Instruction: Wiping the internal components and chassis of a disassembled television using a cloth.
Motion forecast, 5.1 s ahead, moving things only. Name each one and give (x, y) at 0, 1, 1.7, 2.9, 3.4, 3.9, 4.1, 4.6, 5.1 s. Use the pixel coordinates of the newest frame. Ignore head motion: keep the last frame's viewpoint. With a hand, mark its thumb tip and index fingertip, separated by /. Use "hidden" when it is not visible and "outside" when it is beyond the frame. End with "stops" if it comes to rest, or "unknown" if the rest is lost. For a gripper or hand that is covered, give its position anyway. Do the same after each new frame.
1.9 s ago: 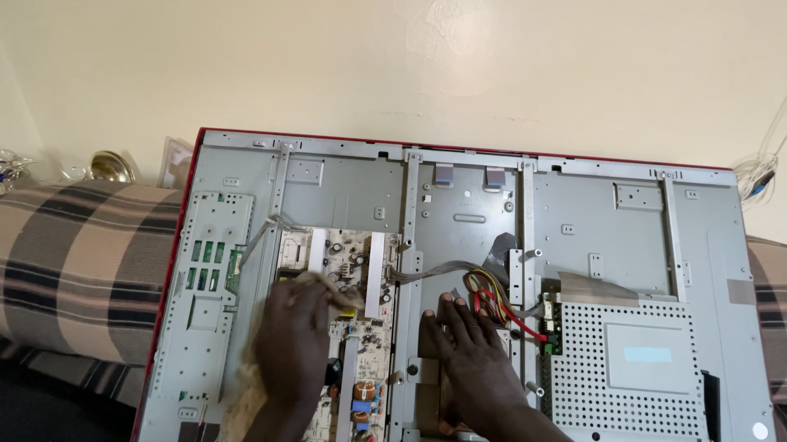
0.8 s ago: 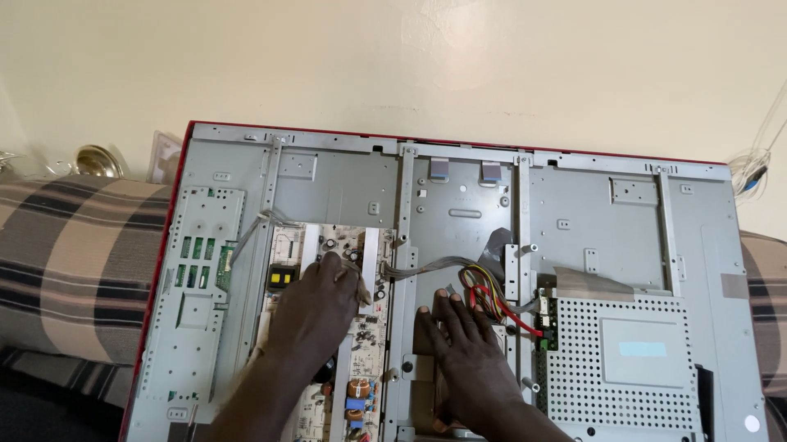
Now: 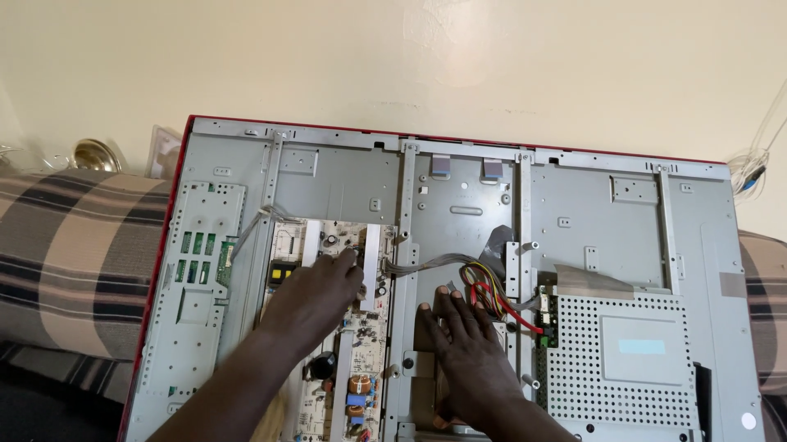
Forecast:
beige cloth: (273, 413) (341, 351) (333, 364) hidden (325, 374) (319, 326) (320, 330) (317, 343) (311, 377)
left hand: (323, 296)/(345, 278) (320, 363)/(330, 347) (323, 394)/(335, 380) (281, 369)/(301, 322) (327, 368)/(329, 345) (326, 368)/(336, 340) (326, 379)/(335, 338) (321, 393)/(329, 345) (305, 369)/(309, 363)

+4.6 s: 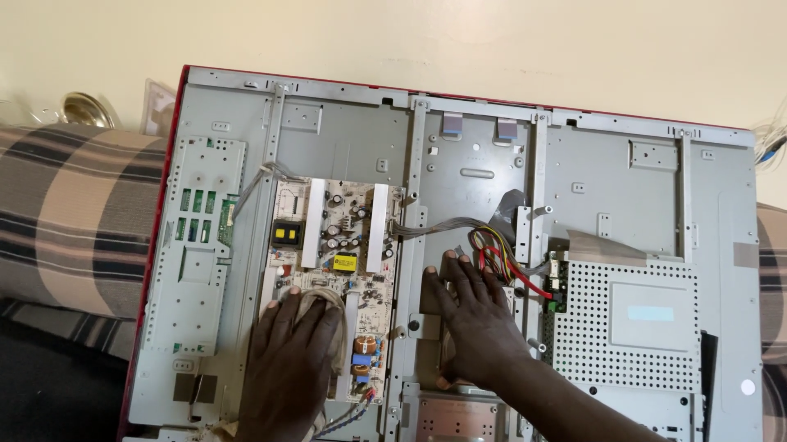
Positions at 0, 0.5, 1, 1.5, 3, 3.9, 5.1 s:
beige cloth: (323, 304) (318, 337) (305, 310) (330, 348) (332, 317) (325, 305) (328, 306)
left hand: (328, 353)/(336, 306) (313, 329)/(316, 323) (324, 302)/(313, 316) (343, 302)/(340, 305) (342, 327)/(334, 302) (325, 304)/(316, 305) (343, 311)/(320, 308)

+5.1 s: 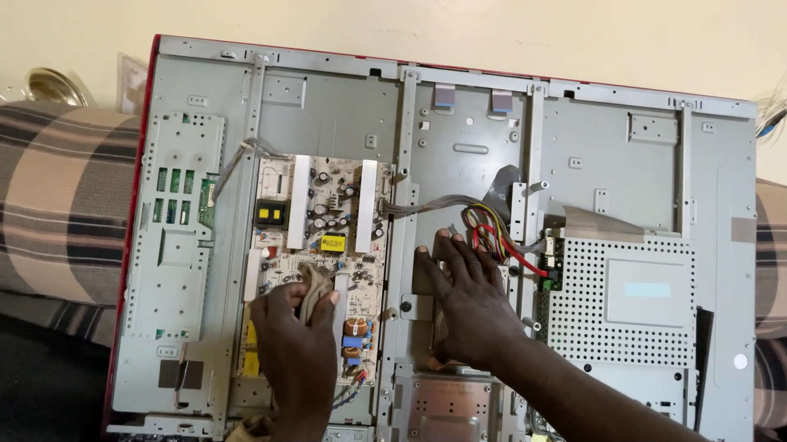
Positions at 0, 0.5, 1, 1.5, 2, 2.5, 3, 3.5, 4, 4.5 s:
beige cloth: (314, 290) (315, 304) (315, 310) (313, 310) (281, 315) (309, 276) (308, 278) (300, 284) (296, 291) (306, 281)
left hand: (330, 294)/(306, 292) (335, 315)/(310, 320) (321, 334)/(311, 331) (323, 322)/(310, 323) (273, 277)/(266, 281) (315, 308)/(324, 287) (323, 309)/(323, 295) (328, 316)/(318, 297) (316, 323)/(313, 317) (332, 297)/(325, 294)

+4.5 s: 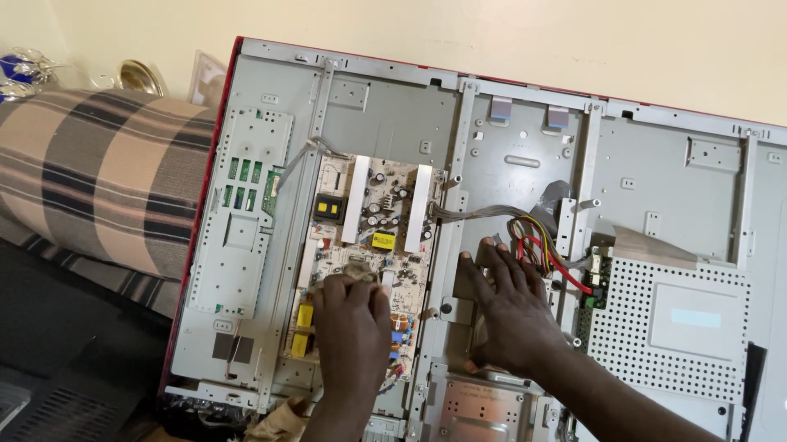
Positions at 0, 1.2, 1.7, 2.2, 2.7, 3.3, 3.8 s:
beige cloth: (357, 275) (339, 292) (354, 293) (356, 286) (351, 283) (371, 285) (366, 289)
left hand: (381, 293)/(373, 289) (335, 300)/(337, 301) (353, 299)/(361, 285) (373, 300)/(345, 279) (375, 289)/(356, 274) (384, 318)/(382, 285) (383, 318)/(374, 298)

